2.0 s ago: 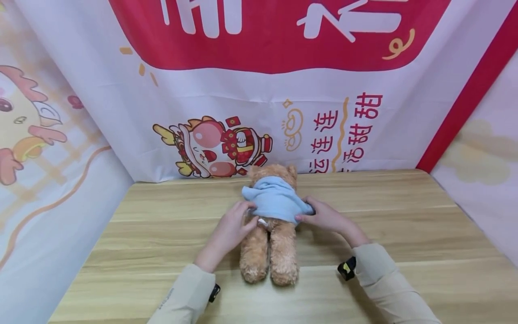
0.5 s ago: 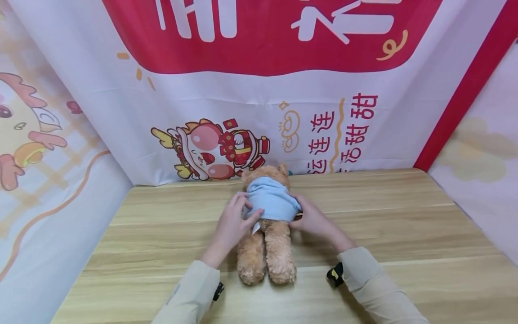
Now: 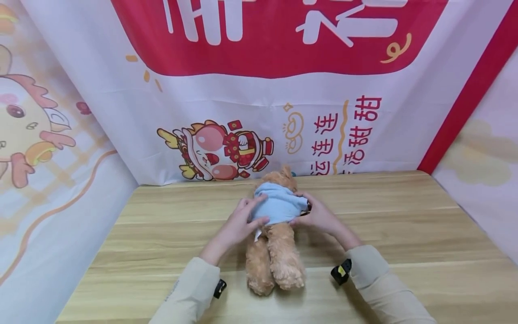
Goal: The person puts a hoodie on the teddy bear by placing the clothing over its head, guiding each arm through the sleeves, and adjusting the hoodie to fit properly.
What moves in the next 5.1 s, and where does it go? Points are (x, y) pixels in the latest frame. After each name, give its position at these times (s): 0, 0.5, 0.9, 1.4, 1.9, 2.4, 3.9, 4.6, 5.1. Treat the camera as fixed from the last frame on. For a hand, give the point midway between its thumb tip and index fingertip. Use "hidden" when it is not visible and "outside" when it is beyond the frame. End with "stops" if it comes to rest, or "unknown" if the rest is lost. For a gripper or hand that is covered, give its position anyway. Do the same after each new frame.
brown teddy bear: (275, 228) (294, 228) (292, 228) (281, 226) (277, 223) (275, 220) (275, 226) (281, 227) (280, 228)
left hand: (265, 207) (274, 216) (263, 218) (265, 201) (259, 212) (258, 213) (261, 225) (282, 223) (282, 223)
right hand: (286, 208) (290, 206) (285, 206) (281, 213) (291, 218) (291, 209) (287, 216) (297, 212) (295, 216)

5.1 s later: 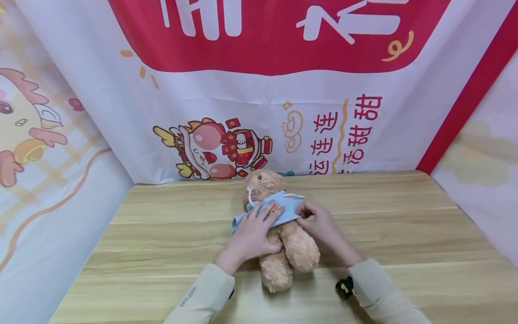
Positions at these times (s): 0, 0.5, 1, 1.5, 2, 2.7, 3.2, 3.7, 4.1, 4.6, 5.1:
left hand: (281, 223) (281, 223) (282, 225) (278, 224) (279, 225) (286, 220) (278, 225) (282, 218) (291, 213) (290, 216) (286, 218)
right hand: (294, 217) (301, 202) (294, 203) (292, 202) (290, 202) (296, 211) (304, 205) (300, 201) (295, 205) (297, 210) (303, 207)

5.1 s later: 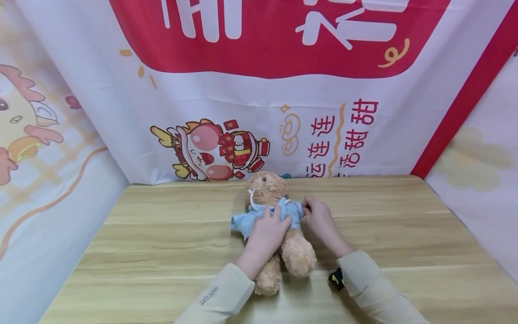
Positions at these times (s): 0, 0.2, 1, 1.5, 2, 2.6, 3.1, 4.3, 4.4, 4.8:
light blue toy hoodie: (280, 210) (279, 210) (277, 209) (276, 209) (277, 209) (278, 208) (272, 215) (269, 218) stops
left hand: (282, 220) (280, 220) (284, 214) (282, 218) (283, 218) (283, 215) (263, 202) (241, 215) stops
right hand: (300, 209) (303, 205) (296, 207) (306, 200) (297, 204) (298, 196) (273, 198) (267, 216) (264, 218) (262, 223)

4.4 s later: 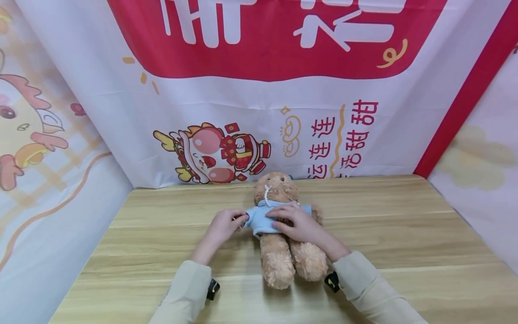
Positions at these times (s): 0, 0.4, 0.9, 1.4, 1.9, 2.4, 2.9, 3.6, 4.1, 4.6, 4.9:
left hand: (244, 217) (245, 220) (249, 219) (250, 218) (246, 213) (249, 220) (239, 214) (240, 213) (238, 209) (245, 205) (254, 212)
right hand: (265, 220) (264, 224) (270, 222) (267, 222) (269, 225) (266, 223) (268, 226) (266, 224) (268, 227) (280, 217) (292, 227)

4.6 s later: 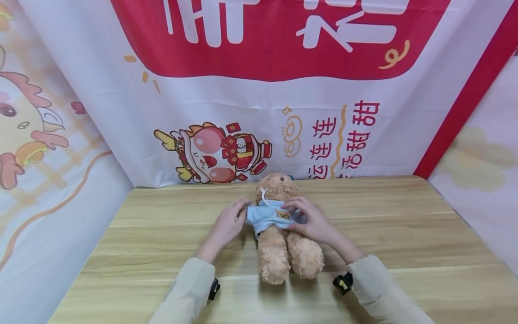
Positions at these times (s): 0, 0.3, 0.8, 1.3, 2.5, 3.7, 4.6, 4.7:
left hand: (246, 205) (256, 212) (260, 224) (257, 237) (246, 208) (247, 215) (251, 208) (251, 208)
right hand: (281, 217) (293, 227) (291, 223) (292, 232) (302, 210) (304, 213) (306, 207) (306, 206)

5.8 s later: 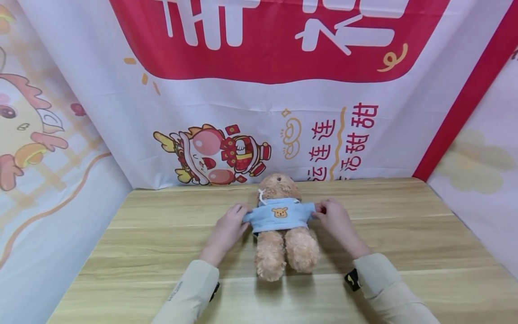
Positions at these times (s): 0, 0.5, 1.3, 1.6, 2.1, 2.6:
right hand: (312, 214) (302, 207) (302, 210) (301, 213) (304, 215) unknown

